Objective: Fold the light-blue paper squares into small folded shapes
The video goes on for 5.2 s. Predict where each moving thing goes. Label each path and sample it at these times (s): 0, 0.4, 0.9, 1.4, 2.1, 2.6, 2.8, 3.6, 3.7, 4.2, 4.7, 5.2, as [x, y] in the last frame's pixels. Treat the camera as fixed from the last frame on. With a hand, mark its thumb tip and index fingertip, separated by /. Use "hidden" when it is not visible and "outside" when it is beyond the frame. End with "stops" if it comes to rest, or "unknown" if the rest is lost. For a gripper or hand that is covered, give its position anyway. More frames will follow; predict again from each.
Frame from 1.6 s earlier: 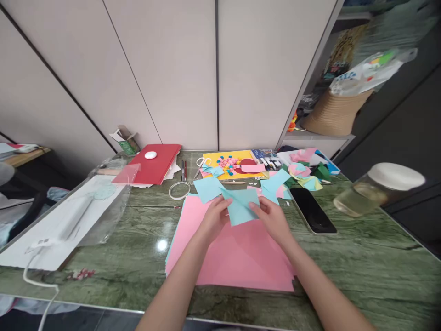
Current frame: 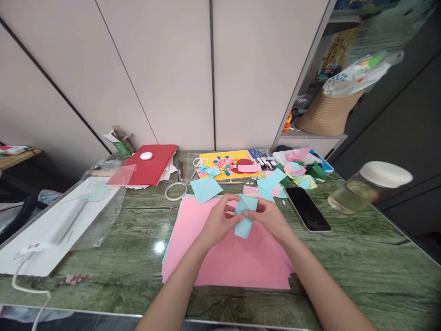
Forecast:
light-blue paper square: [245, 214] [246, 214] [250, 217] [251, 218] [254, 223] [253, 220] [252, 219] [252, 218] [252, 219] [253, 221] [249, 216] [247, 213]
left hand: [244, 215]/[242, 202] [243, 214]/[250, 202] [246, 217]/[249, 198] [247, 219]/[251, 199] [247, 224]/[252, 201] [246, 224]/[251, 200] [246, 223]/[250, 199] [245, 221]/[250, 199] [246, 222]/[251, 200] [247, 223]/[251, 200] [243, 220]/[246, 196] [241, 217]/[242, 194]
right hand: [244, 213]/[242, 204] [250, 204]/[247, 203] [255, 203]/[257, 206] [262, 199]/[260, 204] [262, 199]/[263, 207] [258, 200]/[263, 210] [258, 201]/[262, 209] [257, 201]/[266, 214] [260, 199]/[261, 207] [262, 198]/[267, 208] [253, 204]/[259, 212] [251, 204]/[256, 213]

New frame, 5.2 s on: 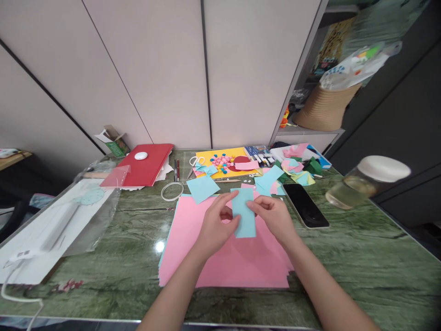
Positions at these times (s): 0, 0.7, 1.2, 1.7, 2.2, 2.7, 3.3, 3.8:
light-blue paper square: [244, 212] [242, 208] [242, 207] [240, 205] [239, 204] [237, 202] [235, 201] [233, 199]
left hand: [238, 217]/[239, 193] [240, 218]/[235, 188] [240, 220]/[233, 187] [239, 220]/[233, 186] [241, 217]/[231, 184] [240, 215]/[228, 184] [237, 212]/[224, 182] [237, 210]/[222, 181]

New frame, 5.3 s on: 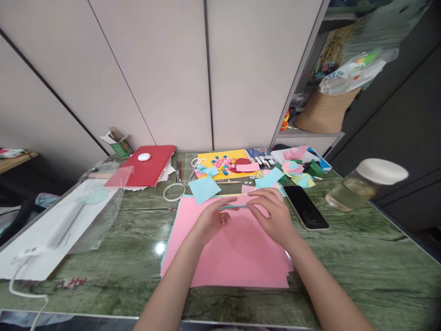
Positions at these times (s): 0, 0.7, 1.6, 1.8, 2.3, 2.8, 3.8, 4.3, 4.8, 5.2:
light-blue paper square: [235, 207] [234, 217] [228, 218] [231, 208] [233, 216] [222, 209] [232, 210] [234, 210] [234, 211] [230, 204]
left hand: [226, 202]/[235, 198] [237, 211]/[231, 206] [238, 214]/[238, 203] [217, 193]/[224, 192] [238, 209]/[229, 199] [222, 199]/[212, 188] [235, 209]/[233, 200] [226, 199]/[233, 200] [229, 203]/[235, 202] [229, 210]/[233, 208]
right hand: [252, 206]/[248, 207] [246, 213]/[248, 218] [244, 213]/[237, 214] [245, 211]/[244, 213] [245, 214]/[247, 219] [246, 212]/[247, 217] [243, 211]/[247, 217] [244, 212]/[248, 217] [244, 213]/[247, 217] [240, 210]/[238, 192]

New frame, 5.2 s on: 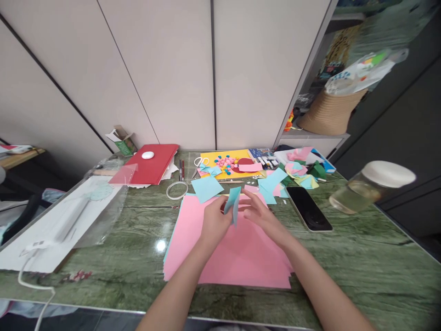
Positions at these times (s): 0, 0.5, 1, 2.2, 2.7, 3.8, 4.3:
light-blue paper square: [234, 203] [244, 203] [243, 205] [244, 200] [254, 204] [252, 213] [248, 207]
left hand: [232, 209]/[237, 207] [233, 214]/[240, 208] [236, 206]/[236, 198] unknown
right hand: [243, 209]/[241, 191] [238, 215]/[243, 191] [256, 204]/[256, 205] [248, 222]/[244, 192] [253, 202]/[251, 199] [255, 202]/[255, 206] [252, 205]/[251, 208]

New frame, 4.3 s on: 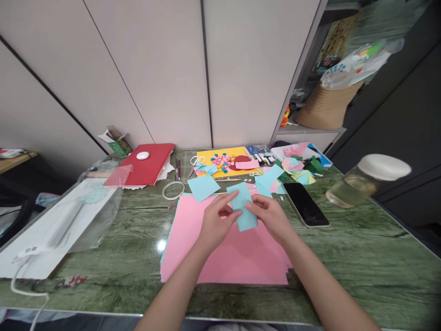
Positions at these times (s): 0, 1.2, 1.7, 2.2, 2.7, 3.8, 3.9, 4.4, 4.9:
light-blue paper square: [243, 206] [249, 215] [252, 219] [251, 216] [250, 214] [250, 219] stops
left hand: [240, 213]/[239, 192] [244, 220]/[248, 197] [245, 224]/[250, 200] [244, 223]/[248, 198] stops
right hand: [247, 203]/[246, 207] [252, 201]/[254, 202] [257, 199]/[257, 201] [253, 203]/[255, 206] [252, 202]/[258, 209] [258, 197]/[257, 200] stops

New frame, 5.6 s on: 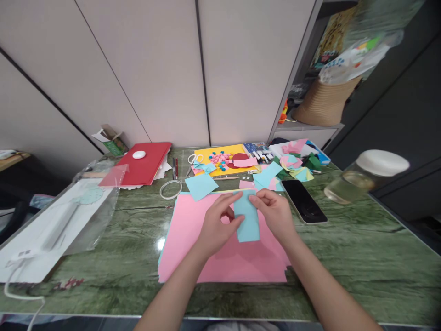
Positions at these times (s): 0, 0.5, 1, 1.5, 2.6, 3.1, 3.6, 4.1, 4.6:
light-blue paper square: [247, 216] [246, 216] [248, 217] [245, 215] [242, 209] [238, 206] [234, 199] [232, 196] [232, 196]
left hand: [240, 219]/[243, 194] [240, 218]/[244, 199] [243, 219]/[247, 199] [240, 217]/[242, 195] [236, 214]/[235, 190] [234, 210]/[231, 187] [233, 208]/[226, 183] [236, 210]/[223, 179] [235, 210]/[219, 177]
right hand: [251, 197]/[257, 206] [252, 196]/[253, 201] [256, 194]/[257, 203] [252, 195]/[254, 206] [246, 202]/[250, 209] [245, 204]/[248, 210] stops

